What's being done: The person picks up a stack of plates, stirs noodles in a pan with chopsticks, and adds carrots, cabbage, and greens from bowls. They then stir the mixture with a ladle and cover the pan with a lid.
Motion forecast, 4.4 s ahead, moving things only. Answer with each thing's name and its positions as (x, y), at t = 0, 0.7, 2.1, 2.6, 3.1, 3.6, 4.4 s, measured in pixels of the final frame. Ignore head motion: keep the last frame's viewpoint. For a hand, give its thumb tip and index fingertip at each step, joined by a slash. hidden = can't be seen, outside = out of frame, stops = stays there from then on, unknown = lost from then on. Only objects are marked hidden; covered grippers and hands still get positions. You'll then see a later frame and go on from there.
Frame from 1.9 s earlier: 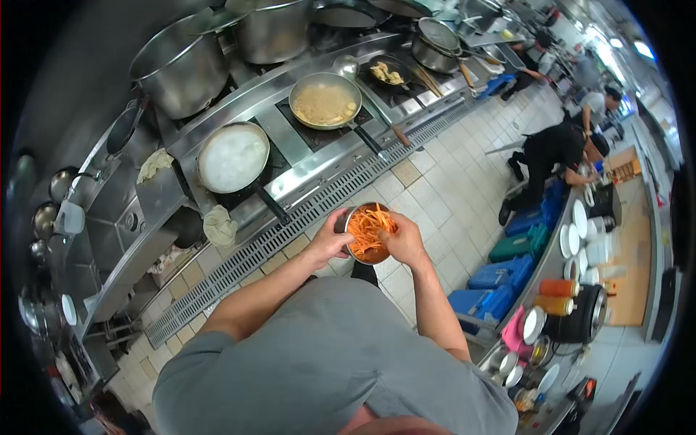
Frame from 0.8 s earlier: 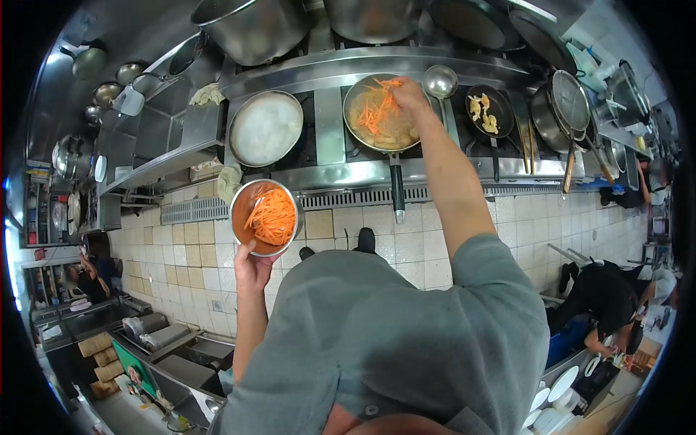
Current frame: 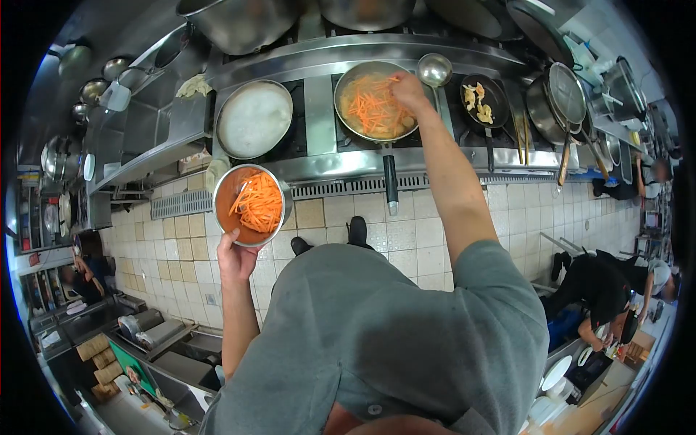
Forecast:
steel pot of shredded carrots: (251, 204) (292, 187) (307, 213) (302, 368) outside outside outside
left hand: (234, 227)/(242, 205) (272, 206)/(265, 181) (281, 222)/(290, 196) (284, 326)/(311, 314) (253, 396)/(266, 395) (206, 428)/(213, 432) outside
right hand: (388, 83)/(387, 77) (375, 88)/(374, 83) (375, 208)/(375, 185) (289, 378)/(298, 382) outside outside outside

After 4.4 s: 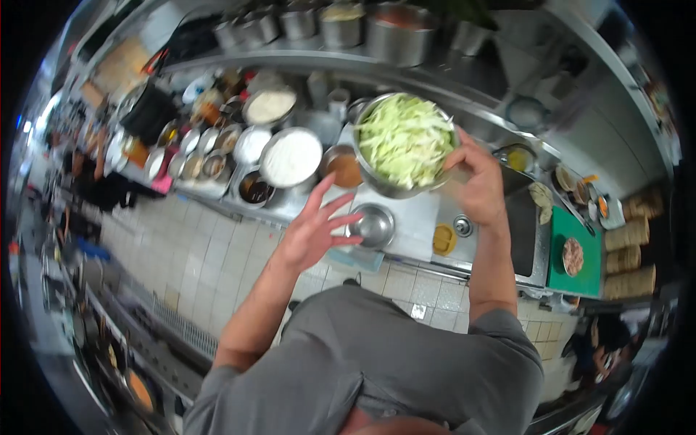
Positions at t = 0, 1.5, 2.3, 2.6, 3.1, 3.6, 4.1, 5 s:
steel pot of shredded cabbage: (405, 145) (129, 349) (126, 389) (127, 394) (126, 394) (129, 401) (135, 409) (147, 399)
handful of shredded cabbage: hidden hidden hidden hidden (120, 396) (114, 399) (133, 385) (131, 390)
left hand: (321, 208)/(331, 177) (126, 358)/(128, 360) (125, 392)/(131, 397) (124, 394)/(136, 404) (125, 395)/(132, 403) (127, 400)/(136, 409) (132, 406)/(140, 414) (135, 396)/(144, 403)
right hand: (433, 178)/(448, 162) (119, 355)/(117, 358) (119, 393)/(117, 395) (116, 397)/(115, 400) (117, 395)/(120, 400) (112, 401)/(112, 404) (131, 392)/(132, 395) (130, 390)/(131, 393)

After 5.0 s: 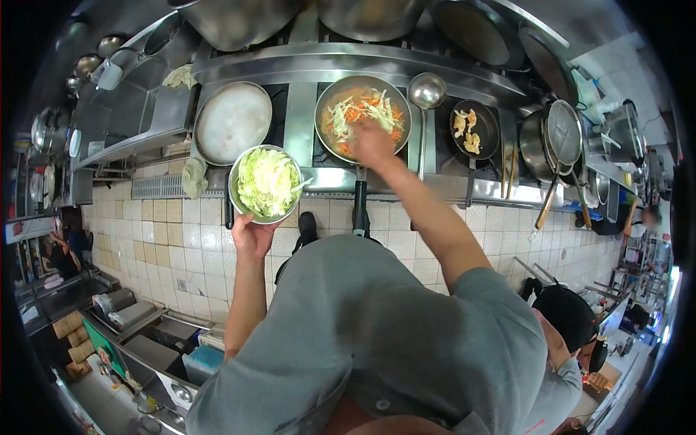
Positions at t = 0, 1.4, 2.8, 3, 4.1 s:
steel pot of shredded cabbage: (266, 184) (268, 174) (270, 183) (262, 203) (191, 419)
small black frying pan: (473, 129) (473, 129) (491, 131) (483, 132) hidden
left hand: (250, 211)/(256, 183) (248, 204)/(258, 174) (252, 215)/(260, 183) (249, 236)/(255, 204) (202, 431)/(195, 425)
right hand: (359, 128)/(358, 121) (462, 174)/(459, 183) (473, 174)/(474, 180) (472, 177)/(473, 184) (192, 355)/(177, 346)

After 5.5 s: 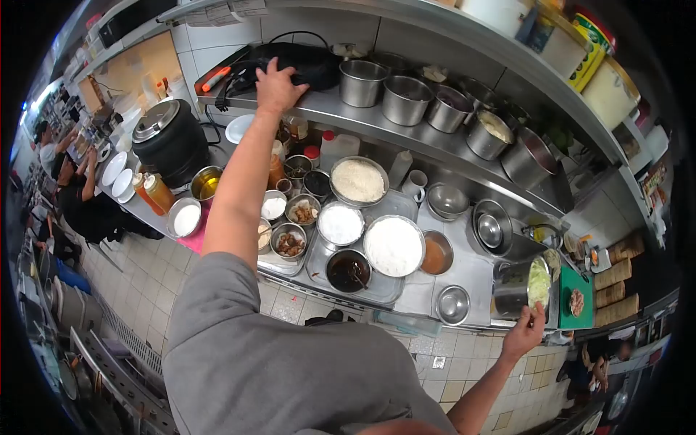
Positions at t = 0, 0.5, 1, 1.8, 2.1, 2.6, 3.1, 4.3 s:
steel pot of shredded cabbage: (524, 286) (560, 206) (560, 177) (562, 183) stops
small steel cup of chopped greens: (362, 83) (362, 83) (345, 82) (392, 216) (368, 296) outside outside outside
left hand: (303, 85)/(293, 68) (325, 94)/(322, 67) (357, 103)/(344, 95) (411, 252)/(405, 252) (381, 339)/(378, 342) outside outside outside
right hand: (526, 306)/(529, 306) (563, 217)/(571, 216) (566, 181)/(575, 171) (482, 301)/(480, 288) (439, 329)/(434, 323) outside outside outside

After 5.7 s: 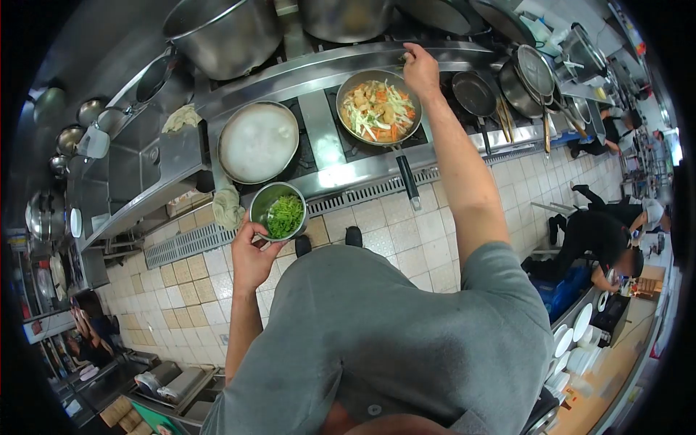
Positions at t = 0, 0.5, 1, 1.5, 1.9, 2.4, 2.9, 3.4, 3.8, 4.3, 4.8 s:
small steel cup of chopped greens: (278, 212) (285, 214) (289, 219) (359, 356) (374, 430) (390, 396) (345, 223) (323, 209) (416, 309) outside hidden
left hand: (282, 239)/(266, 232) (283, 240)/(268, 231) (275, 241)/(264, 228) (336, 353)/(343, 349) (361, 421)/(371, 426) (371, 395)/(378, 392) (326, 243)/(319, 225) (311, 228)/(302, 213) (393, 309)/(405, 300) (432, 405)/(462, 405) (424, 368)/(458, 347)
right hand: (406, 51)/(405, 47) (407, 88)/(401, 85) (332, 202)/(334, 182) (344, 380)/(360, 378) (372, 415)/(373, 415) (387, 390)/(391, 389) (395, 199)/(394, 196) (404, 105)/(404, 88) (410, 337)/(419, 328) outside (458, 411)/(463, 410)

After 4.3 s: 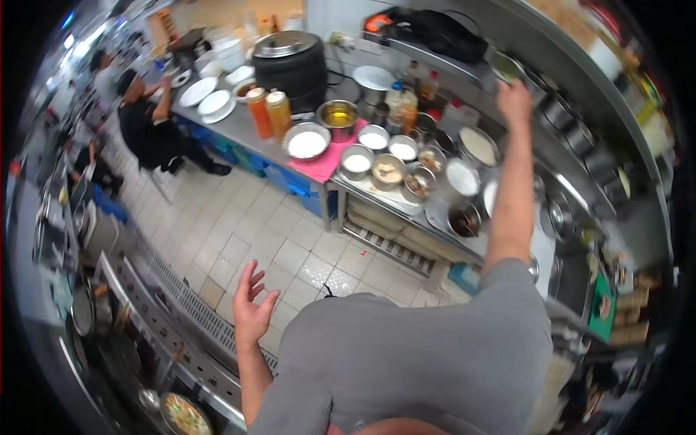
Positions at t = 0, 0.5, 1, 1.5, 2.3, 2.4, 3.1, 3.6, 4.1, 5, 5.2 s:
steel ladle with wooden handle: (162, 377) (162, 377) (162, 377) (158, 379) (108, 378) (98, 375) (93, 384) (84, 372) (85, 370) (157, 398) (151, 392)
left hand: (276, 291)/(250, 259) (246, 344)/(212, 327) (215, 398)/(206, 395) (184, 392)/(189, 388) (229, 404)/(232, 401) (254, 396)/(258, 395) (299, 373)/(306, 371) (296, 382)/(303, 381) (295, 379)/(303, 378) (303, 393)/(310, 392) (314, 406)/(320, 405)
right hand: (498, 79)/(505, 81) (315, 175)/(311, 169) (193, 345)/(187, 342) (167, 369)/(170, 365) (115, 369)/(115, 368) (104, 371)/(103, 370) (94, 384)/(94, 381) (79, 369)/(82, 371) (84, 369)/(87, 370) (158, 387)/(161, 392) (160, 384)/(160, 388)

